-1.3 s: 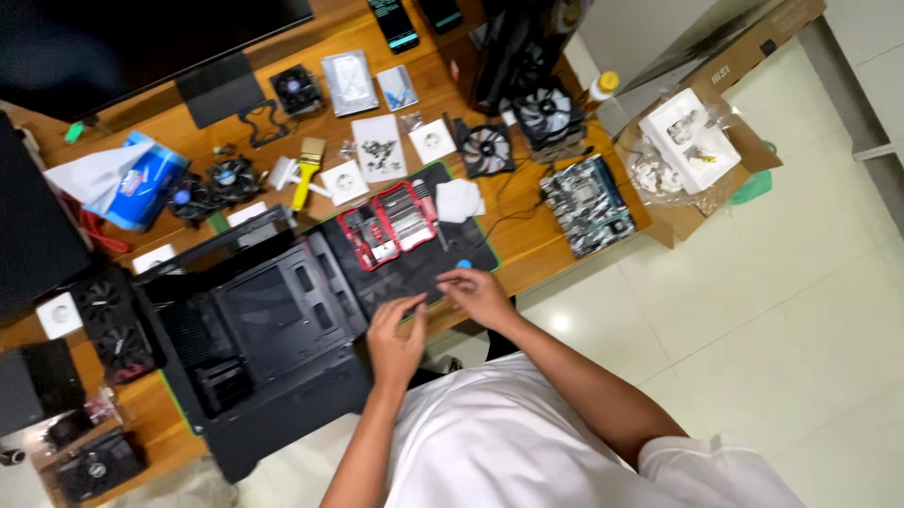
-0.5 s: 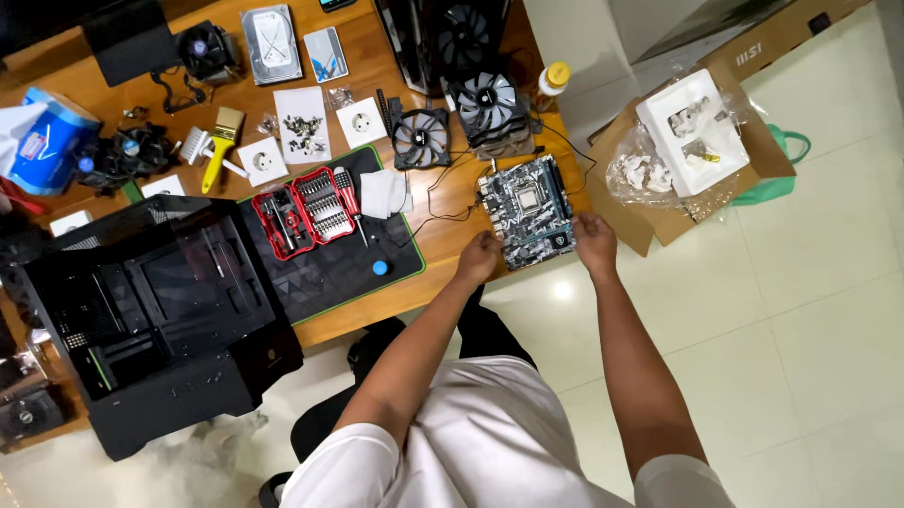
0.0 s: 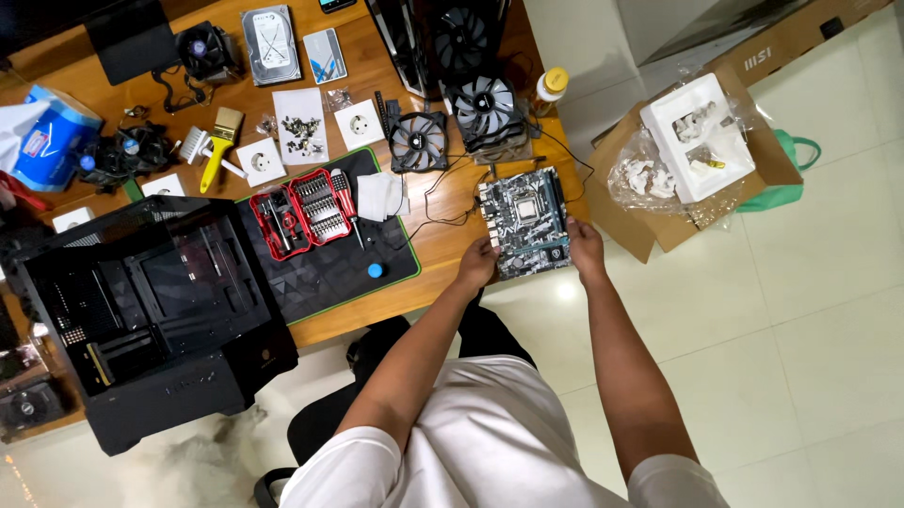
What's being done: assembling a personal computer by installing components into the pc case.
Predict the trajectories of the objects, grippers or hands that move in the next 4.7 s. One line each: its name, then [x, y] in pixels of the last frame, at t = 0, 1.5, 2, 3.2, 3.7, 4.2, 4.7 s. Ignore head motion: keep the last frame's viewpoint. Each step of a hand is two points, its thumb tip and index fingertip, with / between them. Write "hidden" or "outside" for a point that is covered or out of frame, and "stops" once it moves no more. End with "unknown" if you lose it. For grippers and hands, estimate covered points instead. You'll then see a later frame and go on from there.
camouflage-patterned motherboard: [525, 222] [457, 218] [432, 225] [421, 239] [370, 268] [259, 331] [138, 334]
left hand: [499, 245]/[490, 236] [405, 260]/[400, 230] [378, 267]/[375, 234] [368, 293]/[362, 254] [338, 330]/[320, 296] [238, 397]/[223, 368] [108, 387]/[106, 359]
right hand: [567, 217]/[567, 221] [526, 253]/[529, 223] [511, 259]/[510, 225] [490, 291]/[501, 237] [449, 288]/[447, 255] [350, 320]/[349, 292] [226, 335]/[244, 306]

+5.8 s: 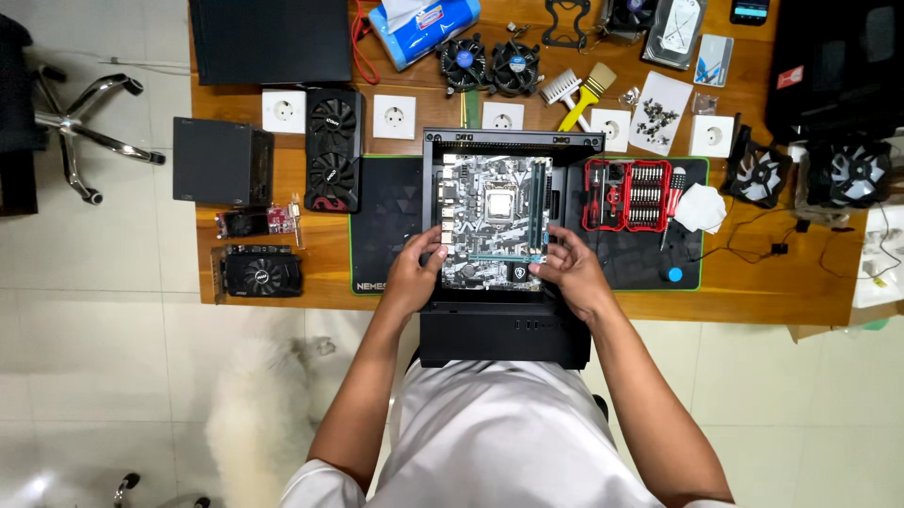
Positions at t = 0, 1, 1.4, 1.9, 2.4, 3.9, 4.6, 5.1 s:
camouflage-patterned motherboard: [496, 223] [498, 222] [487, 218] [477, 214] [474, 218] [471, 218] stops
left hand: [444, 249]/[442, 227] [445, 240]/[440, 214] [454, 248]/[455, 224] [474, 257]/[459, 231] [467, 262]/[442, 242] [469, 255]/[434, 234] stops
right hand: [536, 269]/[551, 228] [539, 262]/[549, 231] [524, 248]/[533, 220] [509, 247]/[519, 221] [505, 248]/[517, 225] [493, 241]/[513, 224] stops

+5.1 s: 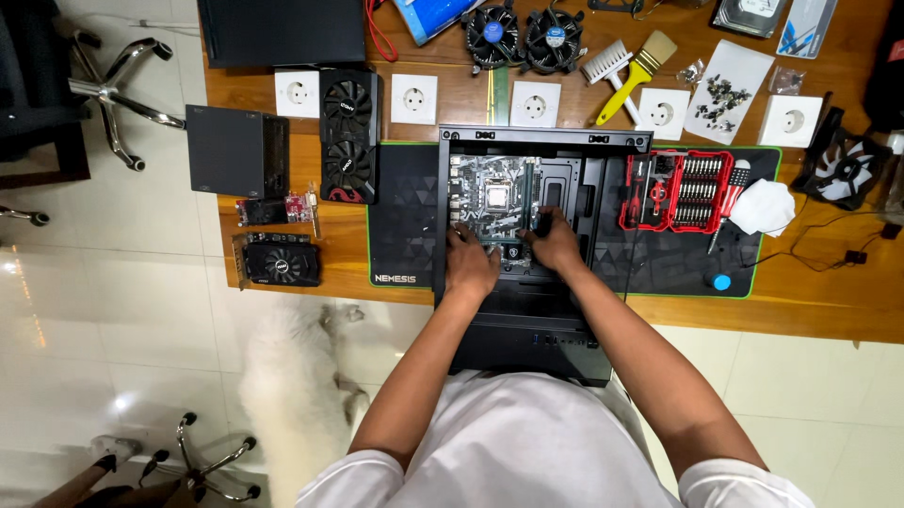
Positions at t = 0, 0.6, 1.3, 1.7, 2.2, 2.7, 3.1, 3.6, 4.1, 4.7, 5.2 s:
left hand: [497, 252]/[458, 227] [501, 253]/[458, 229] [499, 251]/[458, 230] [499, 254]/[457, 232] [499, 253]/[458, 231] [501, 262]/[474, 237] [514, 284]/[518, 274] [458, 269]/[469, 261] [461, 268]/[471, 260] [437, 266]/[453, 255] [442, 265]/[458, 254]
right hand: [521, 232]/[540, 213] [518, 235]/[536, 214] [520, 234]/[538, 214] [520, 235]/[537, 215] [520, 235]/[536, 214] [523, 235]/[544, 217] [566, 269]/[568, 260] [584, 292]/[583, 288] [577, 284]/[582, 291] [539, 251]/[537, 245] [535, 253]/[534, 244]

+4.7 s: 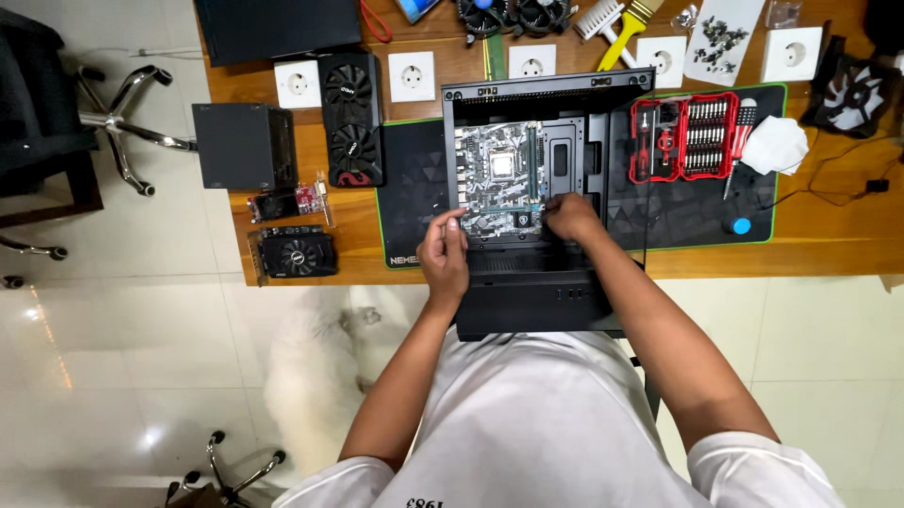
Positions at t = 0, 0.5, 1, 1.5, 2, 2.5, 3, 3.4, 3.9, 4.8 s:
white tissue: [775, 147] [775, 147] [775, 147] [775, 147] [775, 147] [761, 145] [763, 141] outside [815, 210] [879, 205]
small blue-lidded jar: [740, 226] [740, 226] [740, 226] [740, 226] [740, 226] [740, 226] [740, 226] [740, 226] [740, 226] [720, 225]
left hand: [449, 223]/[464, 212] [453, 223]/[468, 212] [487, 221]/[498, 212] [645, 245]/[653, 238] [664, 245]/[673, 235] [650, 245]/[657, 236] stops
right hand: [548, 216]/[545, 211] [543, 218]/[542, 211] [563, 244]/[561, 238] [648, 267]/[650, 267] [751, 229]/[752, 226] [746, 166]/[749, 169] [740, 163]/[746, 163] [874, 188]/[875, 179] [771, 227]/[783, 223] [712, 234]/[716, 215]

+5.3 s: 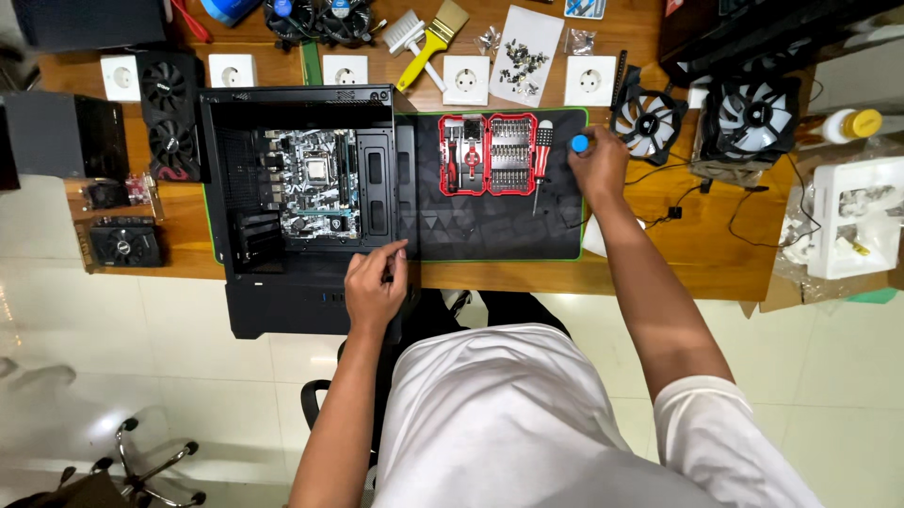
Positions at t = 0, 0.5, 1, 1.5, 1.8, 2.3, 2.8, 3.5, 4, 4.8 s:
red-and-black screwdriver: [541, 158] [541, 158] [541, 158] [545, 161] [572, 196] [562, 247] [549, 247] [545, 241] [544, 241] [538, 244]
right hand: [575, 154]/[583, 134] [566, 169]/[581, 152] [534, 171]/[547, 172] [544, 175]/[553, 176] [577, 206]/[572, 200] [553, 255]/[554, 247] [538, 245]/[538, 248] [538, 232]/[533, 253] [524, 245]/[527, 243] [558, 226]/[560, 223]

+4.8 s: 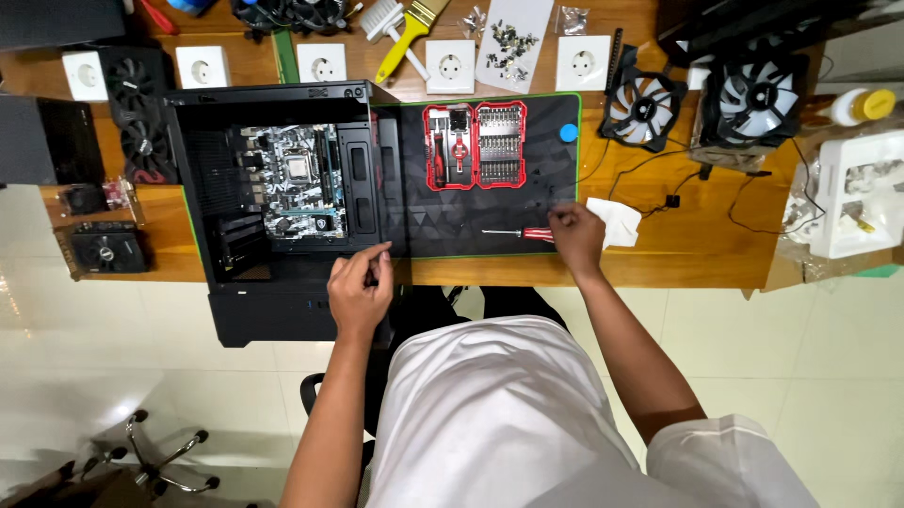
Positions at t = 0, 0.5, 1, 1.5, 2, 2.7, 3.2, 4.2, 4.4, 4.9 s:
right hand: [550, 217]/[552, 213] [545, 187]/[550, 177] [542, 178]/[542, 175] [479, 149]/[478, 144] [459, 133]/[457, 129] [458, 141]/[460, 132] [485, 147]/[484, 142] [465, 133]/[464, 122] [464, 136]/[463, 130] [456, 135]/[460, 116]

